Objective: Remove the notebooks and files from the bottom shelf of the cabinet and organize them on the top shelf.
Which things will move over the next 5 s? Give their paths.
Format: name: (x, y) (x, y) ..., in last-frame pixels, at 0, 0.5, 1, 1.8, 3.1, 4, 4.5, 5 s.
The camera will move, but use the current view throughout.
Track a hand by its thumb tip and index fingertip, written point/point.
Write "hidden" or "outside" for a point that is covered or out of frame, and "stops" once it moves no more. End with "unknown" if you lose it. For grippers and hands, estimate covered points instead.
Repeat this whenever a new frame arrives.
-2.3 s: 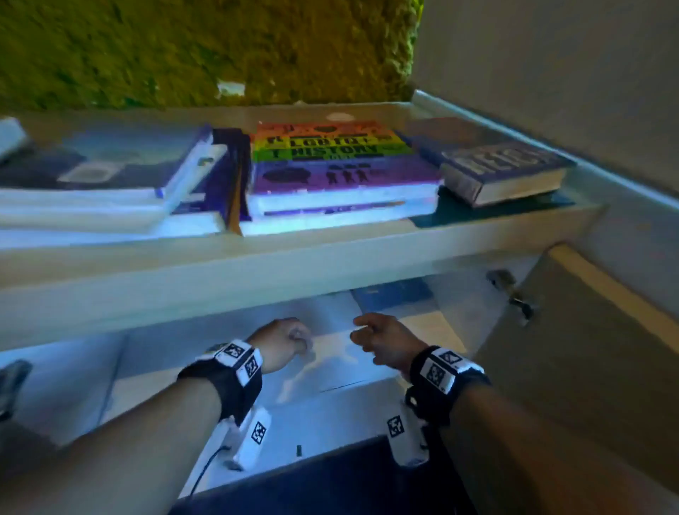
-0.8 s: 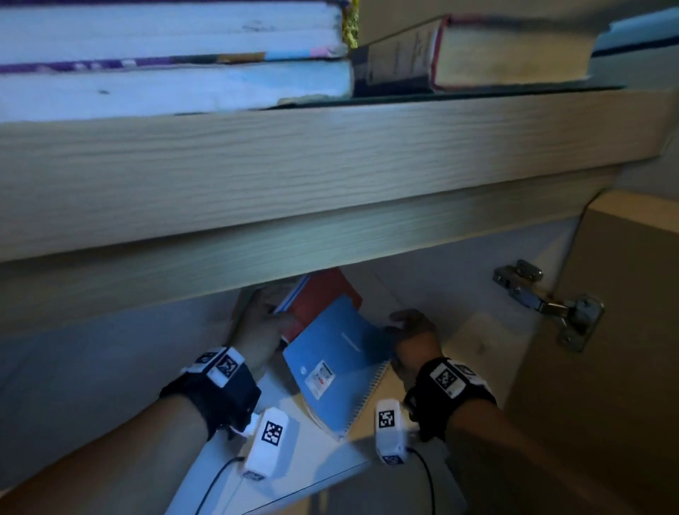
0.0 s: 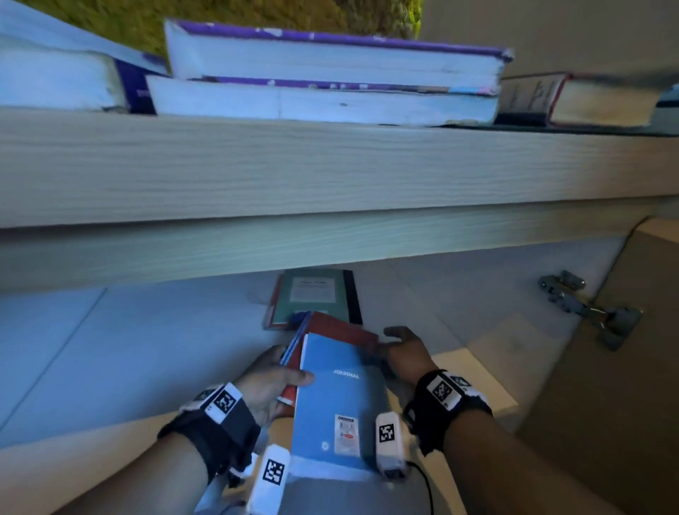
blue spiral journal: (339, 401) (313, 441) hidden outside hidden hidden outside outside
red notebook: (334, 329) (298, 362) (192, 246) (88, 60) hidden hidden hidden (67, 50)
green Frida Kahlo book: (314, 297) (314, 297) (314, 297) (314, 297) (314, 297) (339, 364) (381, 343) hidden
orange Constitution booklet: (272, 302) (272, 302) (272, 302) (272, 302) (272, 302) (297, 343) (282, 282) hidden
left hand: (314, 387)/(318, 365) (276, 411)/(277, 423) unknown
right hand: (371, 351)/(377, 334) (318, 418)/(314, 417) unknown

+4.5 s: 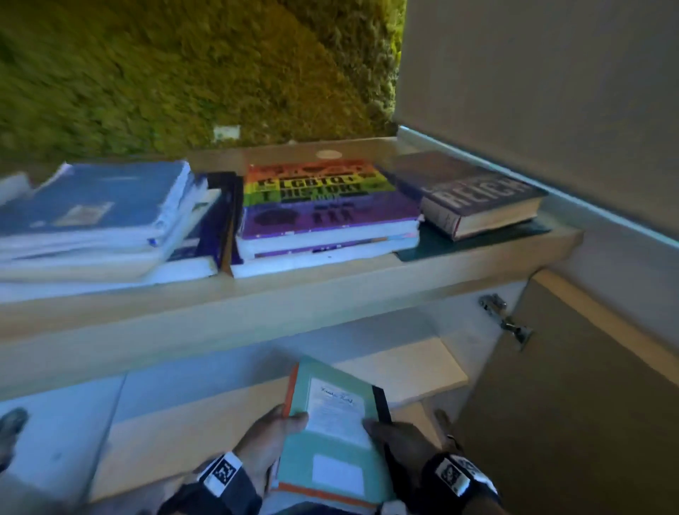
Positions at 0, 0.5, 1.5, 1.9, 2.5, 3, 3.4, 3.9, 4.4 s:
green Frida Kahlo book: (354, 368) (448, 450) (269, 89) (310, 160) (312, 164) (301, 159) stops
orange Constitution booklet: (296, 347) (244, 384) (173, 76) (229, 184) (229, 173) (132, 129) (139, 165) (250, 105) (254, 131)

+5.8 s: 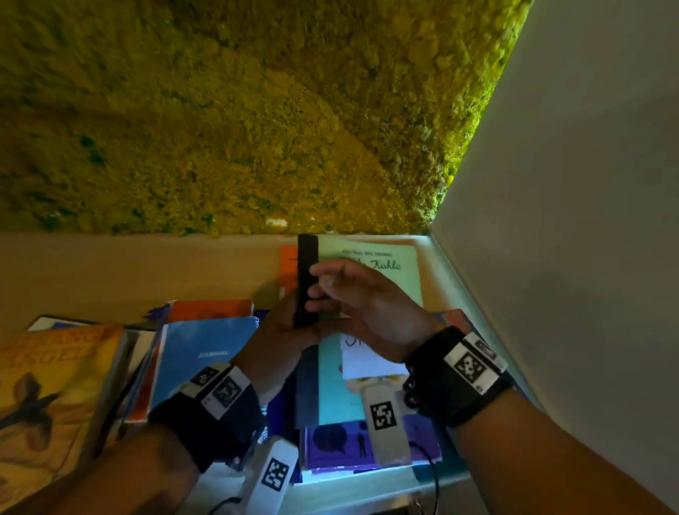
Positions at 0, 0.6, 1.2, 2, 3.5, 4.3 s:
green Frida Kahlo book: (359, 334) (263, 322) (262, 323) (339, 278) (299, 258) (299, 258)
orange Constitution booklet: (289, 268) (289, 268) (306, 249) (299, 276) (336, 266) (336, 266)
rainbow LGBTQ+ History book: (355, 444) (355, 444) (355, 444) (355, 444) (377, 382) (302, 288)
left hand: (344, 325)/(338, 285) (222, 312)/(234, 308) (221, 318)/(224, 300) (280, 292)/(271, 265) (337, 358)/(326, 345) (251, 276)/(258, 280)
right hand: (321, 284)/(310, 276) (344, 290)/(352, 295) (327, 291)/(325, 294) (314, 298)/(333, 285) (395, 332)/(398, 326) (348, 305)/(340, 310)

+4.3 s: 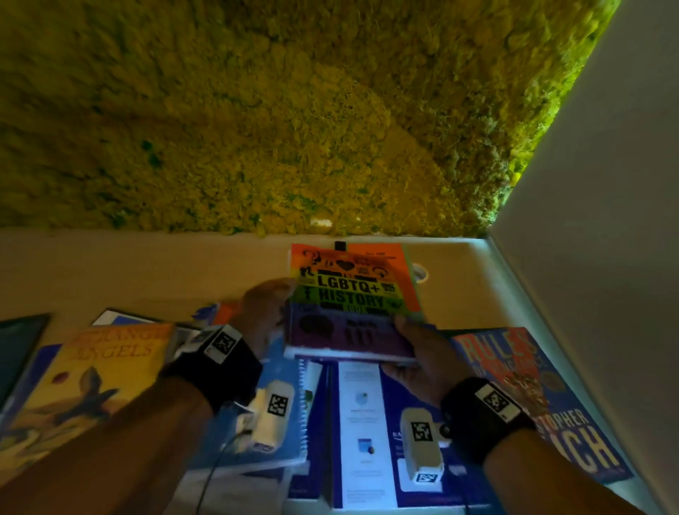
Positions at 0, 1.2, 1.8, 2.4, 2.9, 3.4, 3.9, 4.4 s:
blue spiral journal: (255, 409) (279, 399) (348, 371) (324, 366) (346, 359) (361, 357) (369, 341) (319, 396)
red notebook: (226, 312) (273, 315) (264, 354) (248, 385) (264, 369) (283, 373) (282, 380) (310, 319)
rainbow LGBTQ+ History book: (349, 302) (269, 268) stops
mountain-cover notebook: hidden hidden hidden (264, 456) (264, 456) (264, 456) (264, 456) (245, 412)
left hand: (296, 284)/(303, 289) (237, 335)/(234, 321) (359, 347)/(350, 308) (277, 364)/(275, 340) (234, 394)/(222, 342) (290, 445)/(288, 381) (274, 442)/(271, 406) (251, 372)/(253, 351)
right hand: (397, 320)/(388, 325) (299, 367)/(308, 353) (349, 310)/(343, 303) (355, 351)/(343, 330) (377, 351)/(371, 336) (393, 344)/(386, 328) (404, 340)/(397, 332) (348, 374)/(346, 359)

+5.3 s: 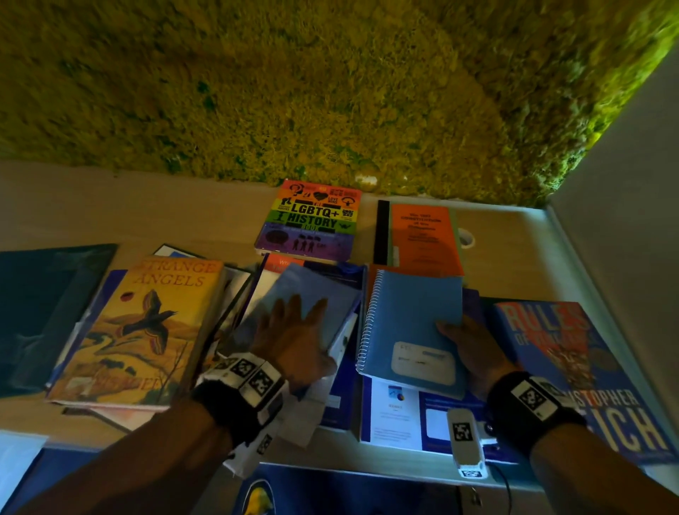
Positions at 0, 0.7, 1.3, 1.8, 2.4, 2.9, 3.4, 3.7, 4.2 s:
blue spiral journal: (414, 331) (431, 322) (391, 396) (443, 278) hidden hidden hidden hidden hidden
mountain-cover notebook: (297, 316) (359, 276) (398, 327) (431, 306) (533, 229) (506, 250) stops
white notebook with cartoon pictures: (302, 409) (302, 409) (302, 409) (302, 409) (302, 409) (302, 409) (331, 351) (299, 352) (313, 300)
left hand: (334, 358)/(321, 304) (314, 283)/(323, 270) (370, 334)/(375, 306) (386, 309)/(393, 272) (379, 311)/(385, 287) (386, 310)/(379, 298) (315, 312)/(306, 300) (286, 321)/(284, 297) (299, 264)/(303, 274)
right hand: (436, 325)/(429, 313) (436, 313)/(429, 296) (420, 328)/(412, 316) (435, 332)/(441, 303) (548, 240)/(555, 231) (510, 253)/(522, 252) (369, 317)/(371, 320) (355, 324)/(361, 324) (357, 312)/(360, 322)

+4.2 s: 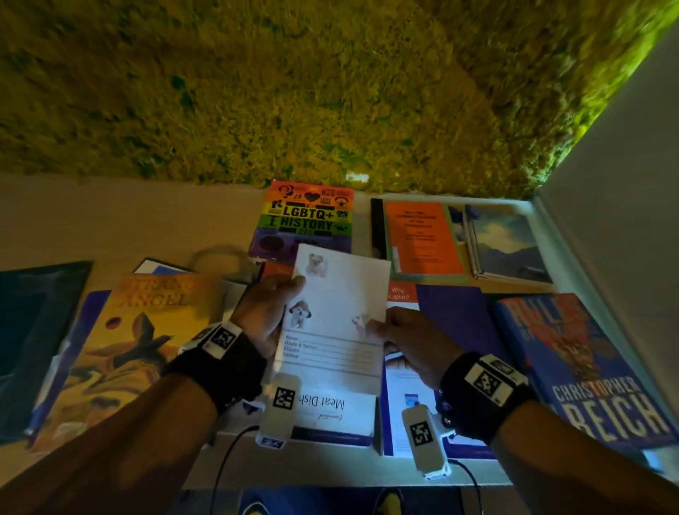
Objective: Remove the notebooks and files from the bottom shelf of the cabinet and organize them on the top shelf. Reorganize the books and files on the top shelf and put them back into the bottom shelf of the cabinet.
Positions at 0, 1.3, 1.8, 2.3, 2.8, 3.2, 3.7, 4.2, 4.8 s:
white notebook with cartoon pictures: (333, 319) (510, 244) stops
Meat Dishes cookbook: (327, 412) (327, 412) (327, 412) (327, 412) (332, 344) (346, 266) (379, 262) (424, 233) (424, 236)
left hand: (304, 274)/(308, 284) (515, 283)/(492, 256) (508, 280)/(500, 256) (307, 295)/(301, 285) (294, 323)/(304, 309) (300, 271)/(314, 264) (331, 274)/(346, 255) (421, 252)/(407, 231) (350, 267)/(350, 258)
right hand: (368, 321)/(371, 330) (529, 236)/(541, 226) (497, 275)/(490, 252) (380, 306)/(379, 298) (362, 335)/(363, 304) (396, 272)/(381, 267) (420, 279)/(407, 269) (446, 244)/(440, 242) (416, 266)/(414, 260)

